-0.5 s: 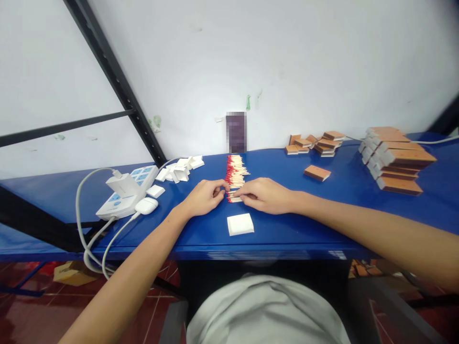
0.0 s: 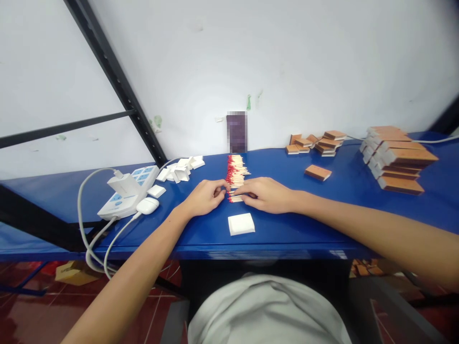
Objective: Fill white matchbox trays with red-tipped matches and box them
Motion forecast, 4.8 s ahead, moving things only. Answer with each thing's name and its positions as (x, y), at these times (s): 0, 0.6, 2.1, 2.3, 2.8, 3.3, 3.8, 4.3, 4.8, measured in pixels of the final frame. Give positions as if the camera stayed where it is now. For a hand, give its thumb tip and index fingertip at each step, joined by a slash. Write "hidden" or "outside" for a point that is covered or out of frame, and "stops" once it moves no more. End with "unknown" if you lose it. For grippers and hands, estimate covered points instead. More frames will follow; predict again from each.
small bunch of red-tipped matches: (236, 199) (236, 198) (237, 194) (237, 193) (237, 194) (237, 192) (237, 194) (242, 219) (238, 226)
left hand: (223, 194)/(229, 194) (229, 192)/(231, 195) (236, 195)/(233, 197) (237, 196)/(235, 196) (236, 195)/(233, 194) (235, 194)/(231, 196) (235, 197)/(230, 203) (239, 222)/(232, 233) (238, 233)/(237, 228)
right hand: (243, 197)/(233, 198) (241, 198)/(234, 194) (242, 195)/(245, 196) (242, 195)/(245, 195) (241, 194)/(242, 193) (240, 193)/(242, 192) (242, 199)/(245, 199) (248, 225)/(254, 228) (248, 226)/(246, 228)

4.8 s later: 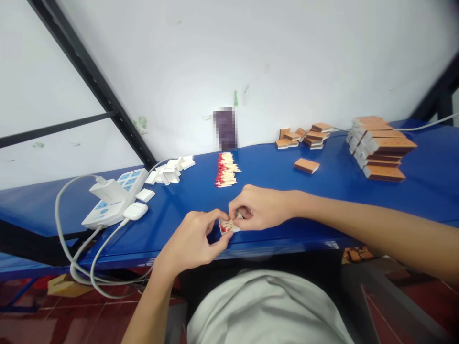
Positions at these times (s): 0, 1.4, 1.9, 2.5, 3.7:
white matchbox tray: (229, 225) (229, 223) (226, 217) (225, 214) (231, 220)
left hand: (230, 233)/(228, 228) (230, 231)/(221, 233) (225, 223)/(228, 219) (222, 223)/(225, 223) (228, 230)/(229, 207)
right hand: (239, 225)/(237, 227) (236, 220)/(235, 224) (238, 217)/(234, 219) (237, 219)/(239, 221) (237, 192)/(227, 184)

